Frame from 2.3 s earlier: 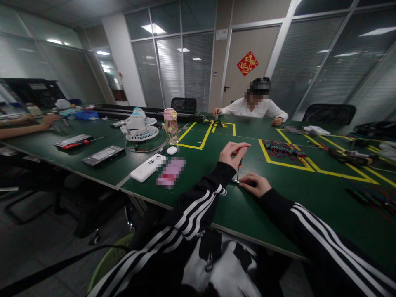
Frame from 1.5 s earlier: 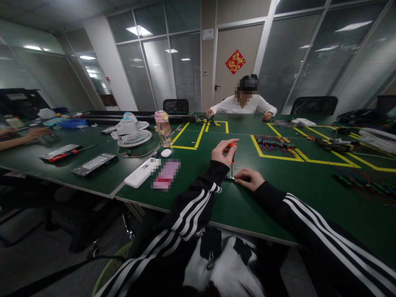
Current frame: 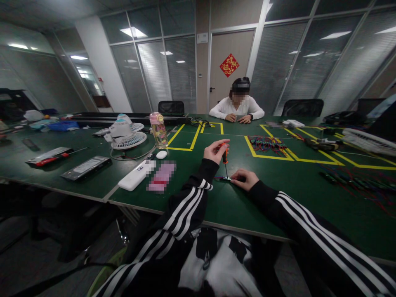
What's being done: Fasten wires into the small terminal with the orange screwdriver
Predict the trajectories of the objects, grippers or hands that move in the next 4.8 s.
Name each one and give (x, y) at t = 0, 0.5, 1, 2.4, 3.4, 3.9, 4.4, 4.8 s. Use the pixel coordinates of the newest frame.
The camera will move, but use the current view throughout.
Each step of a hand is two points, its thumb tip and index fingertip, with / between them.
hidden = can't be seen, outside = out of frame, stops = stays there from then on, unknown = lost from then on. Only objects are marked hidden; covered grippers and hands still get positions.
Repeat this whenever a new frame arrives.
orange and black screwdriver: (225, 158) (225, 158) (228, 155) (234, 160) (231, 160) stops
left hand: (228, 144)/(230, 141) (229, 145)/(230, 142) (237, 144)/(236, 141) (239, 152)/(240, 148) (234, 149)/(237, 142) (228, 148)/(232, 140) (228, 147)/(235, 140) (235, 150)/(238, 142)
right hand: (230, 181)/(231, 180) (229, 180)/(230, 179) (191, 198)/(178, 193) (232, 188)/(229, 185) (232, 182)/(231, 180) (232, 182)/(233, 180) (231, 183)/(231, 182) (230, 185)/(230, 183)

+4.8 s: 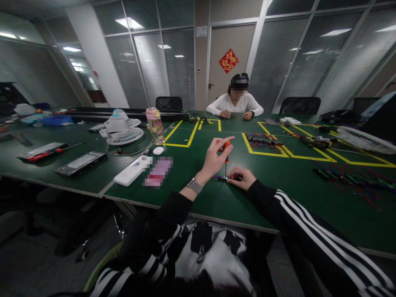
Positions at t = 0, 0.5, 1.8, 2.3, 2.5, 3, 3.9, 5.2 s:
left hand: (231, 146)/(234, 139) (230, 146)/(233, 140) (229, 145)/(231, 137) (228, 145)/(232, 137) (229, 145)/(232, 138) (226, 143)/(232, 137) stops

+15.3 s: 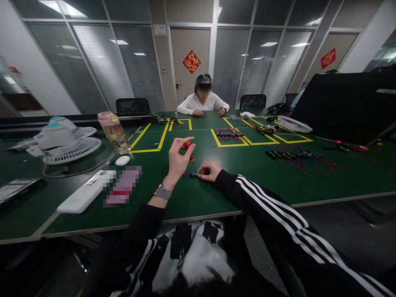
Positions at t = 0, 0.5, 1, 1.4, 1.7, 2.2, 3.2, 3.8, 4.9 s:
left hand: (193, 145)/(194, 138) (193, 144)/(195, 138) (191, 144)/(195, 134) (193, 144)/(196, 136) (193, 144)/(196, 135) (205, 156)/(213, 143) (254, 194)/(261, 192) (198, 140)/(204, 134) (196, 143)/(197, 138)
right hand: (199, 177)/(198, 175) (199, 176)/(199, 174) (199, 176)/(199, 174) (195, 175)/(194, 169) (195, 169)/(194, 163) (195, 156)/(190, 159) (191, 156)/(189, 158) (197, 156)/(193, 158) (200, 176)/(200, 176)

